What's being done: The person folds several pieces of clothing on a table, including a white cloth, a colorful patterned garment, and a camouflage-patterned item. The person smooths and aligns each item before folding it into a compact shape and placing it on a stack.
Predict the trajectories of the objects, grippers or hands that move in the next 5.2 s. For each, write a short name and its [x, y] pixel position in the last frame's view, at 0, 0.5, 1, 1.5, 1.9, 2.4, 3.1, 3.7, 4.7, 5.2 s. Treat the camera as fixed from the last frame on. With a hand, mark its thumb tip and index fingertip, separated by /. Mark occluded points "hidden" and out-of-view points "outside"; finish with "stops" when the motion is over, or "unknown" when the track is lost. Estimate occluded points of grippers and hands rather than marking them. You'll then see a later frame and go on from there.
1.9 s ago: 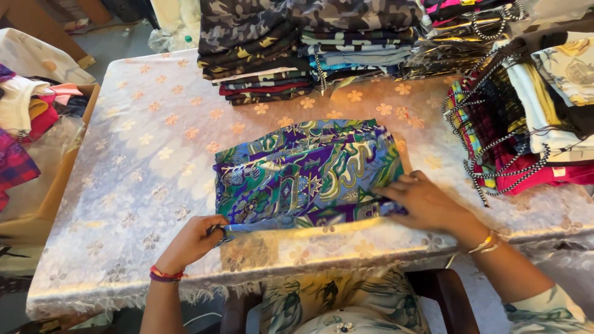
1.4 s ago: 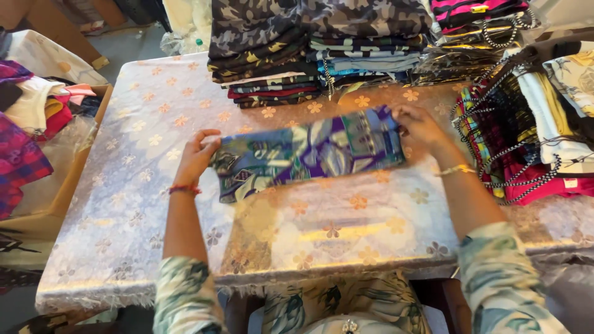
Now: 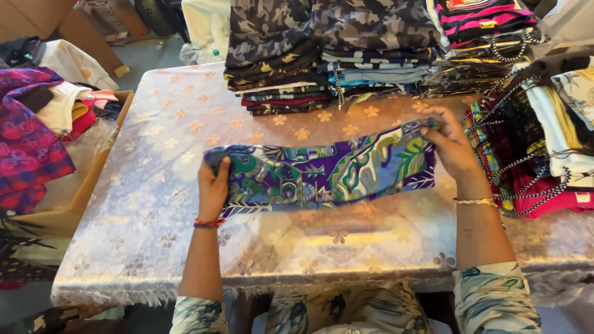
purple, blue and green patterned garment: [320, 173] [322, 171] [317, 169] [311, 169] [316, 169] [317, 170] [292, 176] [288, 175] [269, 177] [269, 176]
left hand: [224, 157]/[226, 157] [251, 164]/[238, 151] [262, 198]/[258, 190] [335, 160]/[329, 141] [311, 196]/[291, 183] [358, 204]/[345, 183] [340, 191]/[333, 190] [332, 185]/[316, 161] [247, 169]/[224, 172] [253, 162]/[256, 160]
right hand: [422, 131]/[425, 113] [381, 153]/[384, 131] [394, 172]/[397, 168] [382, 161]/[401, 135] [390, 159]/[396, 152] [396, 143]/[397, 118] [342, 157]/[342, 140] [335, 173]/[328, 157] [304, 180]/[299, 168] [352, 161]/[349, 154]

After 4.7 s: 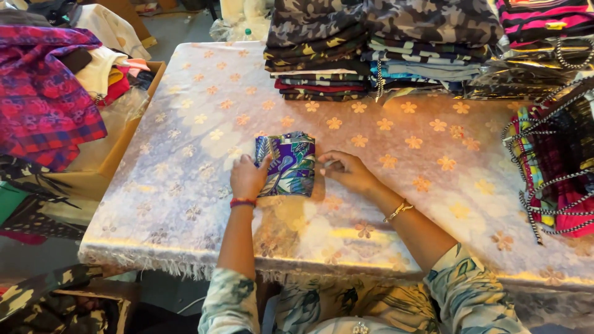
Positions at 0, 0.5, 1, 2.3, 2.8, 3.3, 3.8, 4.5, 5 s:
purple, blue and green patterned garment: [287, 165] [287, 164] [344, 160] [342, 158] [339, 158] [339, 158] [342, 162] [340, 161] [477, 148]
left hand: [266, 155]/[243, 156] [273, 148]/[275, 147] [330, 134]/[334, 138] [337, 184]/[344, 181] [339, 184]/[343, 180] [342, 197]/[344, 187] [347, 164]/[339, 138] [329, 148]/[319, 120] [491, 135]/[527, 124]
right hand: [323, 171]/[319, 160] [374, 158]/[371, 150] [411, 128]/[403, 129] [373, 139]/[373, 141] [371, 138]/[371, 141] [367, 140]/[369, 140] [353, 162]/[357, 136] [362, 153]/[364, 128] [392, 151]/[390, 130]

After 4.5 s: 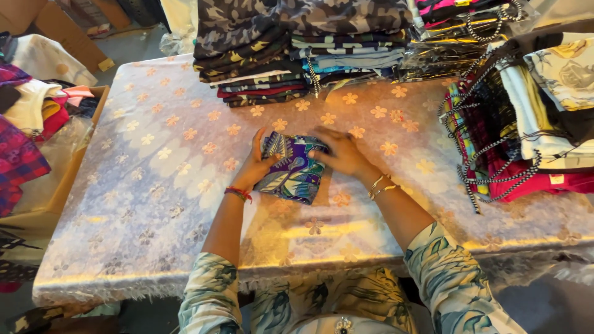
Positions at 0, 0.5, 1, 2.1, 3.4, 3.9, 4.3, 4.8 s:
purple, blue and green patterned garment: [292, 167] [402, 143] outside [538, 87] stops
green and yellow camouflage pants: hidden hidden hidden hidden outside outside [281, 171] [219, 156]
left hand: [279, 156]/[267, 130] [410, 130]/[440, 116] [562, 86]/[556, 53] outside outside [193, 182]/[180, 168] [372, 276]/[375, 264] outside
right hand: [311, 157]/[311, 132] [343, 151]/[339, 130] [336, 158]/[327, 143] [333, 163]/[327, 148] [346, 151]/[346, 138] [348, 151]/[346, 138] [351, 155]/[346, 137] [332, 164]/[326, 156]

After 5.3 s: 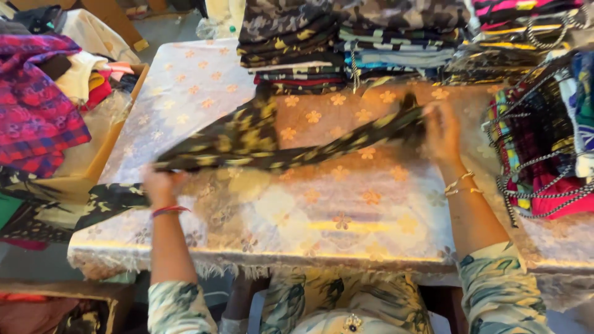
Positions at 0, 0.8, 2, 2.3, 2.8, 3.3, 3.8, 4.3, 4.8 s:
green and yellow camouflage pants: [255, 144] [306, 151] [264, 158] [260, 173] [269, 180] [270, 181] [278, 183] [286, 159] [288, 164]
left hand: [158, 166]/[157, 158] [280, 120]/[271, 91] [181, 200]/[182, 183] [142, 215]/[149, 206] [148, 192]/[138, 186] [148, 193]/[132, 184] [225, 149]/[226, 142] [201, 136]/[198, 126] [140, 173]/[126, 181]
right hand: [427, 112]/[425, 114] [426, 135]/[423, 135] [441, 134]/[439, 128] [459, 170]/[465, 147] [288, 152]/[286, 127] [303, 134]/[301, 114] [430, 149]/[438, 147] [437, 145]/[446, 140] [458, 141]/[468, 134]

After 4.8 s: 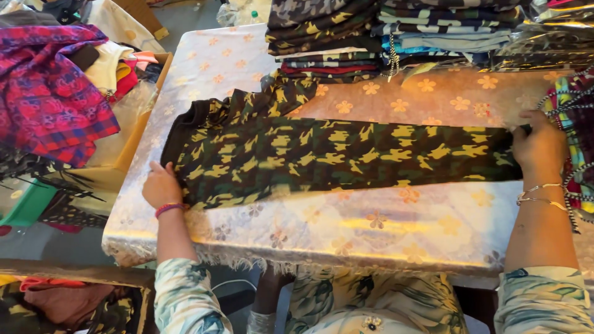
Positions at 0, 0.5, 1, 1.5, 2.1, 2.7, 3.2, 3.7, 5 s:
green and yellow camouflage pants: [320, 155] [326, 158] [319, 158] [326, 161] [317, 162] [315, 167] [312, 166] [294, 154] [302, 170]
left hand: [169, 163]/[155, 170] [306, 157]/[303, 137] [214, 156]/[197, 142] [310, 161]/[305, 140] [214, 163]/[197, 152] [212, 133]/[190, 116] [175, 168]/[176, 170] [163, 170]/[160, 172] [228, 142]/[231, 133]
right hand: [511, 130]/[523, 123] [366, 155]/[368, 129] [449, 146]/[464, 119] [357, 166]/[362, 136] [394, 161]/[408, 130] [458, 130]/[482, 110] [313, 127]/[316, 110] [345, 47]/[338, 43] [372, 162]/[362, 134]

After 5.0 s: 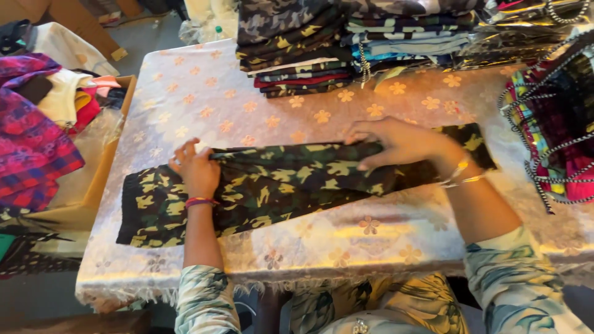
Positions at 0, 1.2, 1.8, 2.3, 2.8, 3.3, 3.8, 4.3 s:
green and yellow camouflage pants: [292, 184] [298, 176] [305, 176] [306, 178] [329, 170] [329, 163] [332, 161] [337, 162]
left hand: [212, 164]/[214, 155] [232, 217]/[236, 204] [143, 226]/[112, 226] [141, 229]/[122, 238] [167, 189]/[143, 193] [169, 161]/[136, 155] [385, 219]/[402, 198] [408, 143]/[410, 124]
right hand: [362, 170]/[348, 143] [450, 138]/[452, 127] [456, 136]/[477, 131] [461, 138]/[478, 111] [505, 141]/[521, 102] [506, 133]/[512, 102] [538, 110]/[535, 93] [511, 124]/[534, 91]

